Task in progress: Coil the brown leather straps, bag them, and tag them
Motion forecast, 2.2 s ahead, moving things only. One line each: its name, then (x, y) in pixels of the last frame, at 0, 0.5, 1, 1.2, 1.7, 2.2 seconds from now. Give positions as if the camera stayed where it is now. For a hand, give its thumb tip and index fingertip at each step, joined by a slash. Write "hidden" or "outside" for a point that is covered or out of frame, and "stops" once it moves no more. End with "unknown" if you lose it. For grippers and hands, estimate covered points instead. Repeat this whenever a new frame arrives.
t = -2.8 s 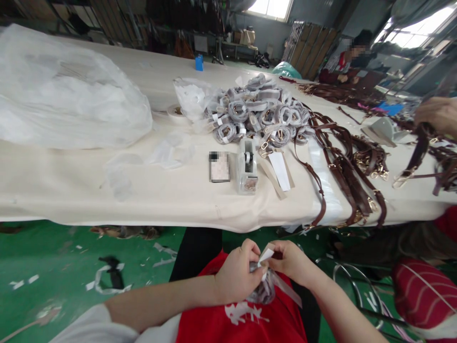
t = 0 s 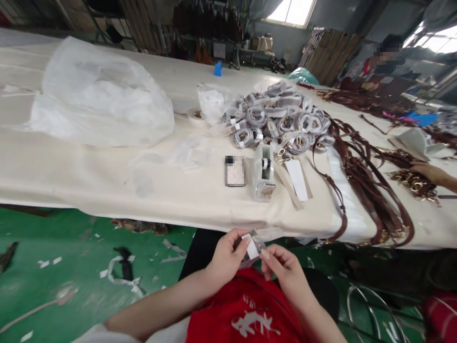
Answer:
coiled strap in plastic with white tag: (251, 249) (256, 250) (256, 248) (256, 248) (265, 267) (271, 265)
left hand: (250, 239)/(251, 237) (257, 247)/(256, 241) (261, 250)/(259, 242) (259, 247)/(257, 238) (278, 267)/(271, 253) (259, 248)/(267, 245)
right hand: (263, 250)/(267, 265) (258, 255)/(260, 269) (264, 259)/(255, 263) (263, 264)/(253, 271) (271, 271)/(261, 257) (270, 276)/(265, 260)

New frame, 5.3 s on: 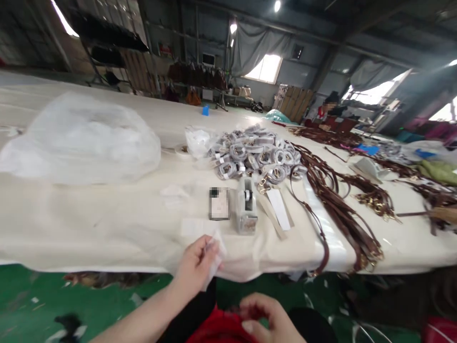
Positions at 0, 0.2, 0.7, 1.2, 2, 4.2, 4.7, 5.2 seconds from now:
long translucent plastic sleeve: (213, 252) (245, 288) (253, 290) (258, 277) (302, 297) hidden hidden (252, 285)
brown leather strap with gold clasps: (314, 217) (314, 217) (314, 217) (314, 217) (314, 217) (319, 222) (313, 224) (353, 281)
left hand: (217, 241)/(217, 255) (250, 280)/(251, 287) (262, 285)/(261, 265) (258, 270)/(251, 242) (253, 319)/(256, 302) unknown
right hand: (241, 335)/(238, 305) (237, 339)/(236, 296) (249, 315)/(251, 328) (265, 321)/(257, 307) (350, 280)/(330, 263) (323, 246)/(321, 243) (312, 223)/(313, 224) (328, 326)/(314, 316)

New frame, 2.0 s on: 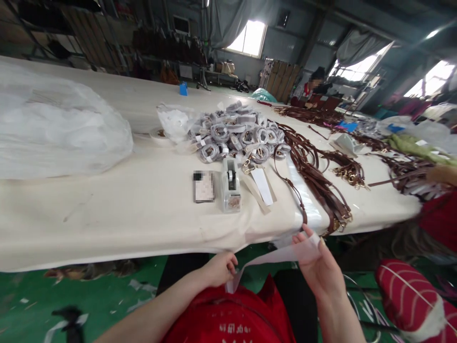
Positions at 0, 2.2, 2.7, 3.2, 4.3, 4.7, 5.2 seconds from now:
long translucent plastic sleeve: (275, 255) hidden hidden (229, 252) (240, 275) (243, 280) (245, 283)
brown leather strap with gold clasps: (294, 192) (297, 194) (292, 197) (314, 235) (284, 260) (284, 263) (282, 264)
right hand: (319, 238)/(303, 227) (300, 214)/(298, 213) (292, 196)/(292, 197) (294, 274)/(285, 269) (255, 274)/(257, 289) (260, 276)/(262, 286) (267, 270)/(268, 279)

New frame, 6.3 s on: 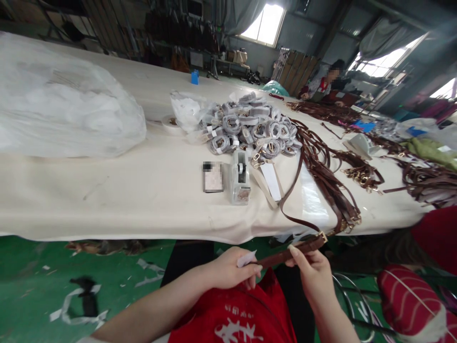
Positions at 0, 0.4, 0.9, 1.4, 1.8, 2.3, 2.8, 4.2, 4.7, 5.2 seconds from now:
long translucent plastic sleeve: (246, 259) (245, 247) (248, 271) (229, 250) (226, 247) (226, 247) (226, 247) (226, 247) (226, 243) (217, 269)
brown leather strap with gold clasps: (303, 248) (325, 247) (283, 233) (332, 262) (344, 286) (356, 297) (359, 302) hidden hidden (329, 257)
left hand: (268, 269)/(259, 280) (256, 254)/(260, 241) (264, 246)/(276, 243) (240, 252)/(239, 260) (234, 260)/(231, 265) (241, 277)/(235, 281) (237, 277)/(232, 282) unknown
right hand: (284, 252)/(281, 251) (277, 258)/(274, 264) (257, 263)/(257, 262) (291, 269)/(289, 267) (307, 286)/(302, 284) (324, 295)/(315, 293) (326, 301)/(316, 298) unknown

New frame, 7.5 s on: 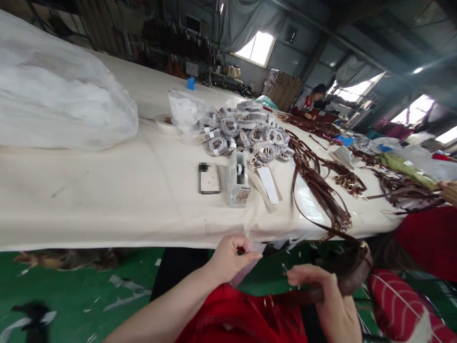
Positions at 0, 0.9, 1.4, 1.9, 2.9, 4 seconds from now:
long translucent plastic sleeve: (248, 261) (253, 261) (266, 267) (275, 286) (268, 278) (263, 278)
brown leather strap with gold clasps: (353, 274) (343, 256) (338, 245) (355, 277) (311, 268) (302, 265)
left hand: (262, 257)/(252, 262) (253, 272)/(247, 268) (269, 269)/(269, 274) (284, 278)/(284, 294) (280, 264)/(268, 290) (272, 297)/(270, 288)

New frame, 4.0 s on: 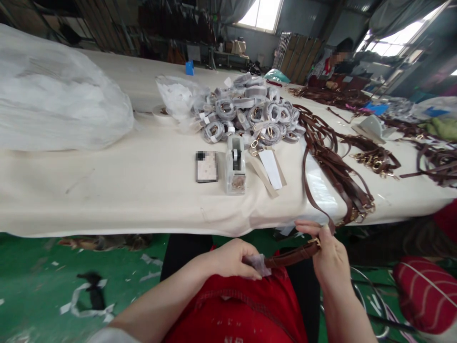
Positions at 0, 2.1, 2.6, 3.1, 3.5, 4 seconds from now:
long translucent plastic sleeve: (258, 265) hidden hidden hidden (312, 219) (327, 210)
brown leather strap with gold clasps: (300, 253) (301, 215) (290, 213) (302, 204) (352, 181) (372, 176)
right hand: (324, 228)/(298, 231) (299, 207)/(285, 198) (280, 219)/(269, 220) (295, 211)/(278, 199) (352, 172)/(302, 167) outside/(365, 133)

